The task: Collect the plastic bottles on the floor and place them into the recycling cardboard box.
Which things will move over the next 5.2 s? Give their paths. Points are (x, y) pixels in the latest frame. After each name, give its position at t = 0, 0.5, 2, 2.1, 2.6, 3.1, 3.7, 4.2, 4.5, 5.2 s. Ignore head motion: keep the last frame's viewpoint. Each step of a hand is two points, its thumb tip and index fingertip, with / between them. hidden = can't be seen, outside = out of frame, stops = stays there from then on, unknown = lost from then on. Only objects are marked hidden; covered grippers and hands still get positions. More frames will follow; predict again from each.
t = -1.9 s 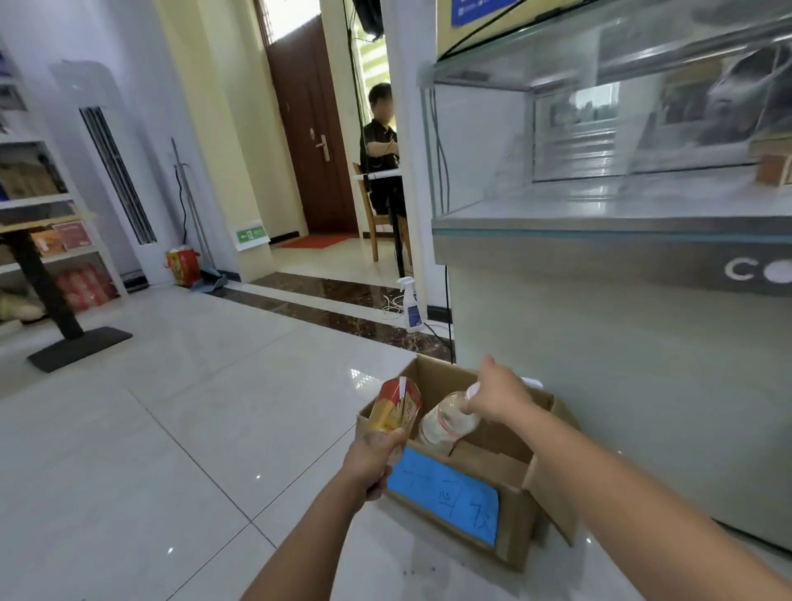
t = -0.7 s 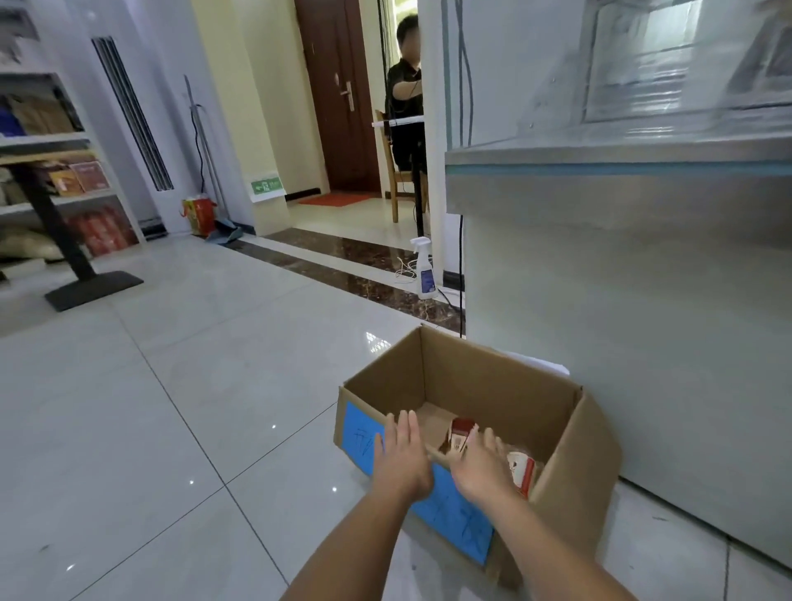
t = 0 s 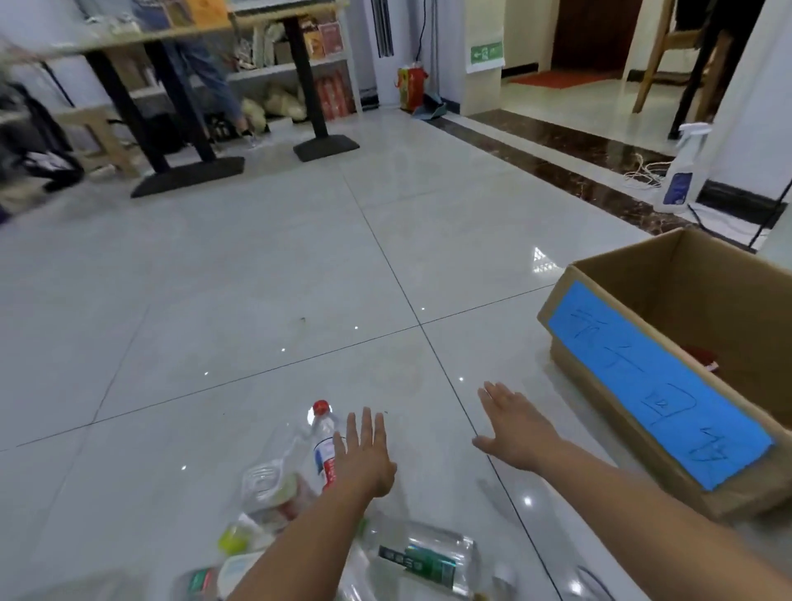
red-capped water bottle: (327, 451) (329, 450) (411, 451) (424, 456) (468, 452) (630, 295) (790, 333) (679, 337) hidden hidden
green-capped clear water bottle: (421, 555) (411, 553) (459, 486) (462, 491) (498, 394) (768, 330) outside (777, 417) stops
lime-capped bottle with lime label: (266, 483) (266, 483) (266, 483) (266, 483) (266, 483) (266, 483) (266, 483) (266, 483) (266, 483) (268, 467)
left hand: (390, 455)/(375, 409) (362, 494)/(362, 455) (414, 512)/(385, 471) (424, 520)/(398, 476) (474, 489)/(466, 453) (620, 343)/(606, 319) (749, 344)/(714, 293) (587, 351)/(567, 311) (457, 395)/(439, 355) (285, 563)/(294, 489)
right hand: (470, 431)/(480, 380) (442, 587)/(446, 513) (465, 474)/(505, 456) (441, 474)/(486, 485) (472, 395)/(500, 393) (748, 295)/(753, 344) (776, 339)/outside (697, 339)/(771, 327) (521, 368)/(564, 325) (404, 537)/(407, 458)

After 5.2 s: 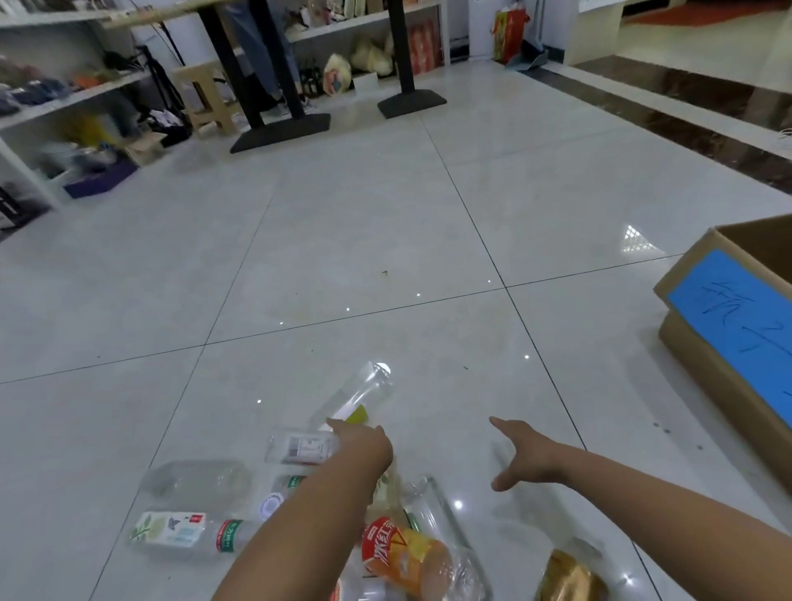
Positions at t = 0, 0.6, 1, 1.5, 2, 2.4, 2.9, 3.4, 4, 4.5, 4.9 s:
slim clear bottle with white label: (307, 447) (355, 460) (415, 450) (527, 457) (541, 451) (581, 384) (787, 238) outside outside stops
tea bottle with butterfly label: (371, 491) (371, 491) (440, 482) (574, 434) (579, 418) (630, 399) outside outside outside stops
green-capped clear water bottle: (436, 520) (436, 520) (436, 520) (436, 520) (436, 520) (436, 520) (436, 520) (436, 520) (436, 520) (436, 520) outside
left hand: (374, 481)/(382, 420) (357, 503)/(365, 430) (444, 478)/(410, 430) (539, 454)/(480, 447) (562, 460)/(544, 465) (605, 391)/(589, 395) outside/(791, 251) outside (765, 349)/(736, 299) (547, 487)/(619, 475) (565, 546)/(636, 558)
right hand: (489, 481)/(493, 411) (491, 497)/(494, 427) (504, 496)/(511, 427) (535, 464)/(560, 457) (553, 450)/(561, 463) (613, 421)/(617, 433) outside outside outside (653, 466)/(678, 408) (702, 591)/(712, 502)

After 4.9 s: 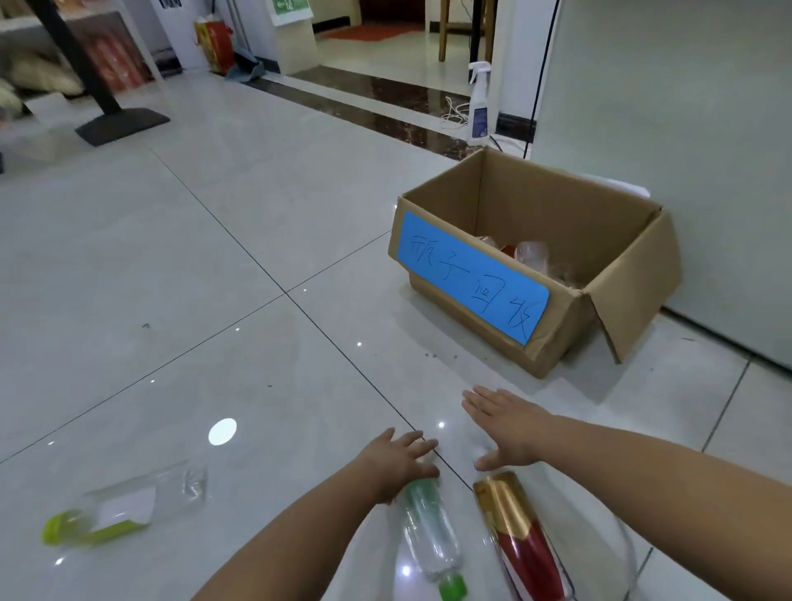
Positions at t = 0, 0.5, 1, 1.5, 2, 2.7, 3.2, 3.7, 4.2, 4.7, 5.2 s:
green-capped clear water bottle: (431, 530) (434, 506) (438, 488) (395, 422) (349, 324) (508, 209) (523, 244) stops
red and gold label bottle: (522, 540) (525, 542) (513, 525) (461, 406) (429, 211) (571, 253) (592, 268) stops
lime-capped bottle with lime label: (126, 507) (126, 507) (126, 507) (126, 507) (126, 507) (126, 507) (126, 507) (126, 507) (126, 507) (111, 505) (176, 475)
left hand: (392, 490)/(439, 463) (409, 461)/(447, 442) (399, 449)/(437, 424) (354, 418)/(367, 381) (371, 335)/(329, 345) (516, 191)/(471, 198) (392, 280)/(362, 246) (166, 478)/(110, 444) outside outside outside
right hand: (471, 458)/(461, 392) (479, 500)/(462, 433) (478, 489)/(460, 439) (442, 382)/(447, 337) (448, 194)/(496, 198) (557, 199)/(566, 233) (413, 257)/(416, 235) (193, 449)/(179, 393) (139, 556)/(108, 499) (146, 556)/(110, 500) (207, 498)/(183, 460)

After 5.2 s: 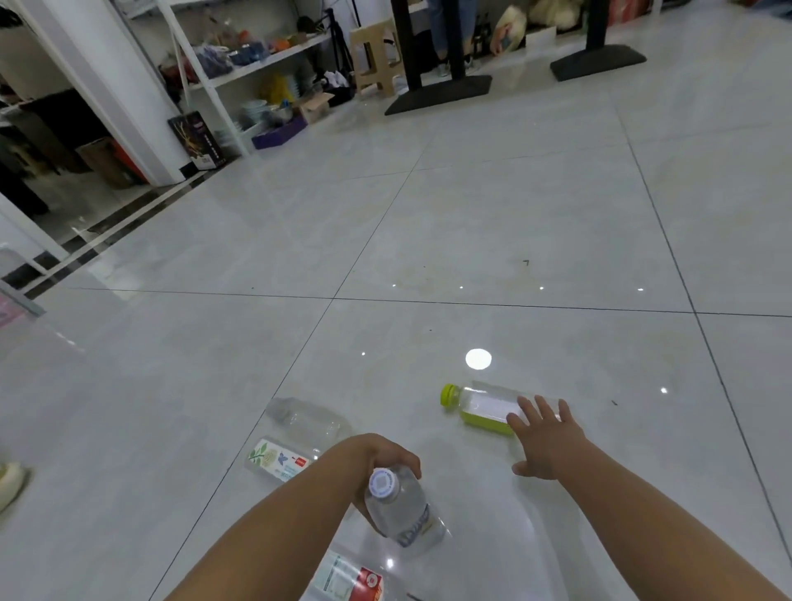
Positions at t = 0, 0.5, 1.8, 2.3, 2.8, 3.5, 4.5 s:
lime-capped bottle with lime label: (490, 408) (693, 487) (723, 570) outside hidden hidden hidden
clear bottle with blue and yellow label: (402, 508) (520, 482) (645, 521) outside outside hidden hidden
left hand: (423, 481)/(404, 494) (541, 454)/(509, 440) (685, 571)/(636, 521) outside unknown
right hand: (510, 458)/(508, 406) outside/(784, 525) (702, 546)/outside outside unknown

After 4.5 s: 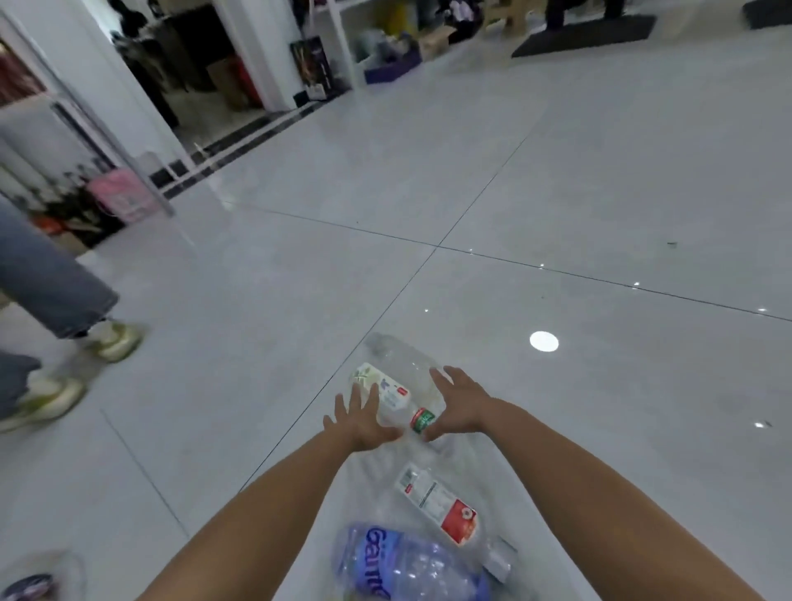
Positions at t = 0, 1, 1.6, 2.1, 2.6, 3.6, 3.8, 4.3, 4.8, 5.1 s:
clear bottle with red and white label: (448, 512) (448, 512) (414, 428) (502, 381) outside hidden hidden hidden hidden hidden
clear tea bottle with white floral label: (392, 395) (397, 394) (473, 430) (561, 388) hidden hidden hidden hidden hidden hidden
clear unlabeled bottle: (406, 362) (406, 362) (406, 362) (406, 362) (406, 362) (406, 362) (406, 362) (406, 362) (406, 362) (396, 383)
left hand: (402, 427)/(371, 382) (381, 465)/(392, 411) (472, 470)/(452, 482) (559, 434)/(518, 432) outside outside outside (545, 398)/(528, 339) (405, 433)/(406, 378) (390, 425)/(412, 398)
right hand: (419, 433)/(432, 362) (434, 445)/(421, 438) (464, 472)/(484, 474) (547, 437)/(557, 440) outside unknown

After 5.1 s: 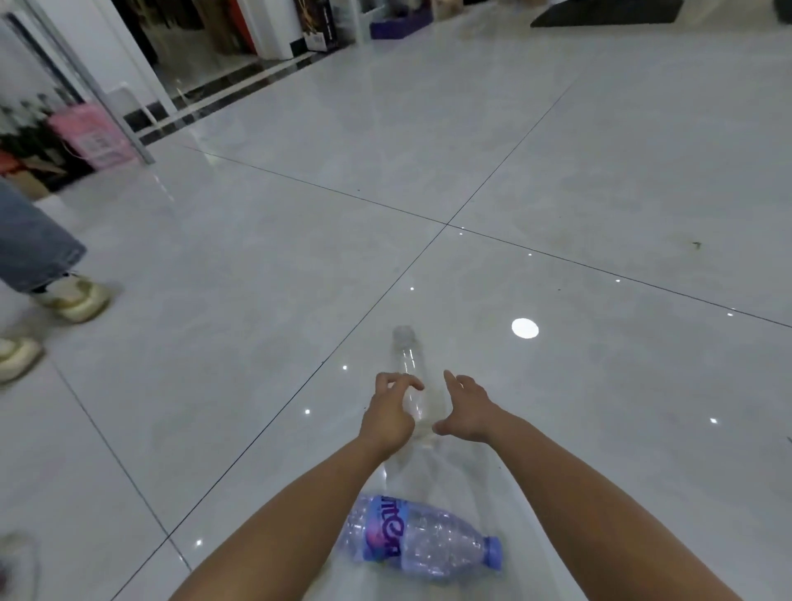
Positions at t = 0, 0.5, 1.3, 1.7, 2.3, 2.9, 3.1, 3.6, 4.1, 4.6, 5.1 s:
blue Ganten water bottle: (418, 538) (418, 538) (438, 556) (440, 514) (480, 410) (537, 391) (672, 395) hidden hidden hidden hidden
clear unlabeled bottle: (412, 375) (486, 433) (520, 463) (521, 470) (572, 423) (706, 413) outside hidden hidden hidden hidden
left hand: (397, 418)/(422, 389) (443, 443)/(455, 396) outside/(449, 543) (477, 543)/(480, 520) (463, 490)/(461, 467) (550, 440)/(588, 444) (674, 439)/(723, 441) unknown
right hand: (433, 426)/(447, 366) (500, 422)/(479, 375) (567, 480)/(560, 460) (581, 487)/(570, 473) (589, 488)/(593, 485) (680, 460)/(687, 464) outside unknown

